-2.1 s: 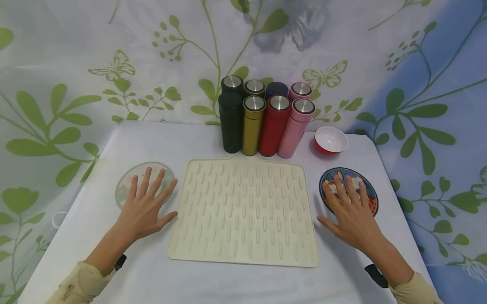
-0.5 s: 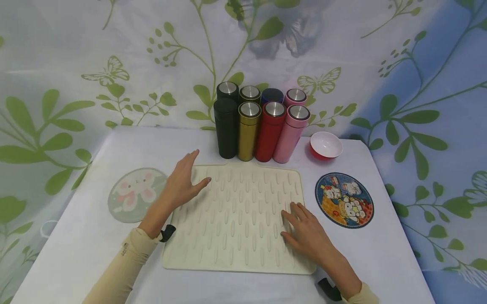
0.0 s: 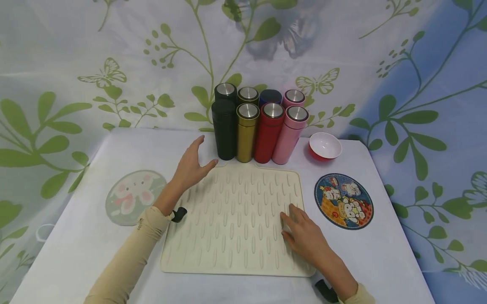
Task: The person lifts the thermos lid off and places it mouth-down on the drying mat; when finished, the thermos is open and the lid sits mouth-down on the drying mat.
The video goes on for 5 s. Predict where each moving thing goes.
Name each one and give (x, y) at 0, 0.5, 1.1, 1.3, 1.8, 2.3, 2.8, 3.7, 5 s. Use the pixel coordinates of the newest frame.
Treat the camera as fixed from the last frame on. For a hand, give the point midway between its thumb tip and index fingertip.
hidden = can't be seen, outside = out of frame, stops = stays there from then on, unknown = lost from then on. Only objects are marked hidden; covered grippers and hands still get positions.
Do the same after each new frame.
black thermos body: (225, 135) (225, 135) (224, 135) (222, 136) (209, 135) (197, 156) (201, 185) (210, 213) (206, 224)
black thermos lid: (223, 108) (223, 109) (221, 111) (217, 113) (198, 109) (206, 123) (229, 162) (250, 199) (245, 214)
left hand: (213, 148) (224, 129) (226, 130) (225, 131) (213, 129) (205, 147) (217, 180) (230, 210) (226, 221)
right hand: (286, 225) (285, 225) (285, 225) (285, 225) (286, 226) (286, 226) (285, 225) (259, 197) (239, 215)

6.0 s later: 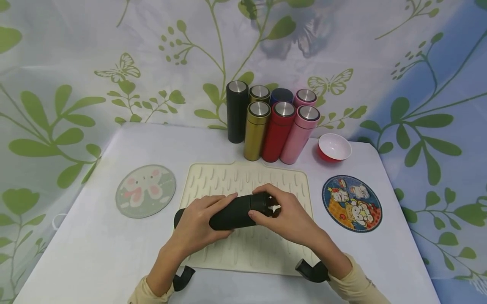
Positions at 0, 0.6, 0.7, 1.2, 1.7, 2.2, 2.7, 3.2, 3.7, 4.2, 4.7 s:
black thermos body: (215, 216) (217, 220) (217, 219) (215, 219) (212, 220) (186, 210) (170, 207) (166, 207) (160, 206) stops
black thermos lid: (261, 207) (260, 209) (259, 208) (258, 211) (260, 207) (252, 199) (232, 192) (216, 185) (208, 177) stops
left hand: (238, 215) (238, 219) (238, 217) (236, 218) (229, 218) (195, 205) (176, 203) (171, 202) (166, 202) stops
right hand: (254, 205) (253, 212) (255, 202) (251, 211) (255, 216) (250, 202) (230, 192) (216, 185) (209, 177) (206, 176) (219, 176)

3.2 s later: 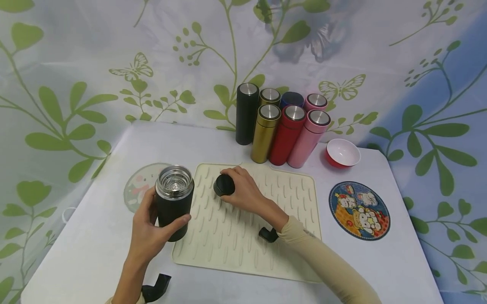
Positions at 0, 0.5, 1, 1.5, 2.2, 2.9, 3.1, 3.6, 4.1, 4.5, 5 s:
black thermos body: (175, 205) (170, 204) (168, 203) (168, 202) (162, 183) (140, 156) (138, 148) (130, 128) (132, 115) (132, 110) (132, 108)
black thermos lid: (224, 186) (216, 178) stops
left hand: (181, 201) (176, 201) (173, 200) (174, 199) (166, 182) (143, 153) (140, 145) (132, 125) (131, 110) (128, 104) (126, 100)
right hand: (223, 186) (216, 178) (213, 176) (226, 177) (249, 203) (289, 229) (294, 236) (299, 244) stops

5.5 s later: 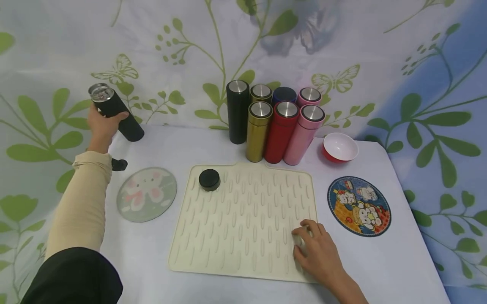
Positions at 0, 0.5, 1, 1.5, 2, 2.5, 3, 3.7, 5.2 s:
black thermos with steel-topped cap: (237, 112) (237, 112) (237, 112) (237, 112) (237, 112) (237, 112) (236, 113) (229, 117) (204, 154)
left hand: (115, 105) (124, 124) (151, 128) (191, 120) (222, 115) (236, 109) (239, 107) (235, 113) (215, 151)

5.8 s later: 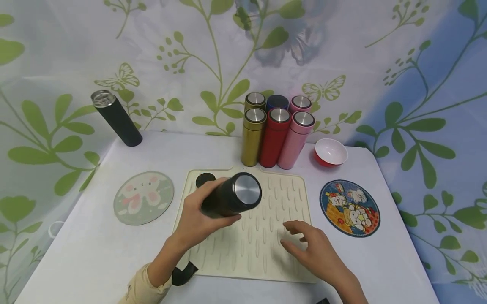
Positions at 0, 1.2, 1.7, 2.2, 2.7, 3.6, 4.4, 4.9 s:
black thermos with steel-topped cap: (227, 198) (223, 239) (220, 240) (222, 242) (224, 241) (227, 234) stops
left hand: (237, 200) (242, 241) (241, 243) (242, 243) (244, 243) (246, 238) (250, 235) (250, 236)
right hand: (284, 235) (254, 240) (253, 244) (252, 247) (253, 247) (255, 235) (261, 232) (260, 236)

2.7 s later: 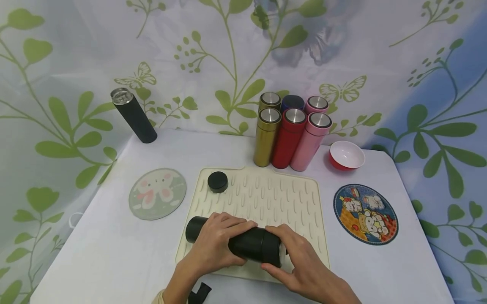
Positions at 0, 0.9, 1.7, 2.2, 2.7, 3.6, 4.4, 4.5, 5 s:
black thermos with steel-topped cap: (236, 241) (238, 234) (240, 232) (241, 233) (239, 239) (242, 247) (251, 245) (250, 245) (251, 251)
left hand: (255, 244) (257, 240) (261, 236) (261, 237) (258, 242) (257, 253) (253, 248) (251, 249) (253, 256)
right hand: (265, 249) (267, 236) (273, 234) (273, 238) (265, 246) (256, 270) (277, 243) (275, 248) (274, 270)

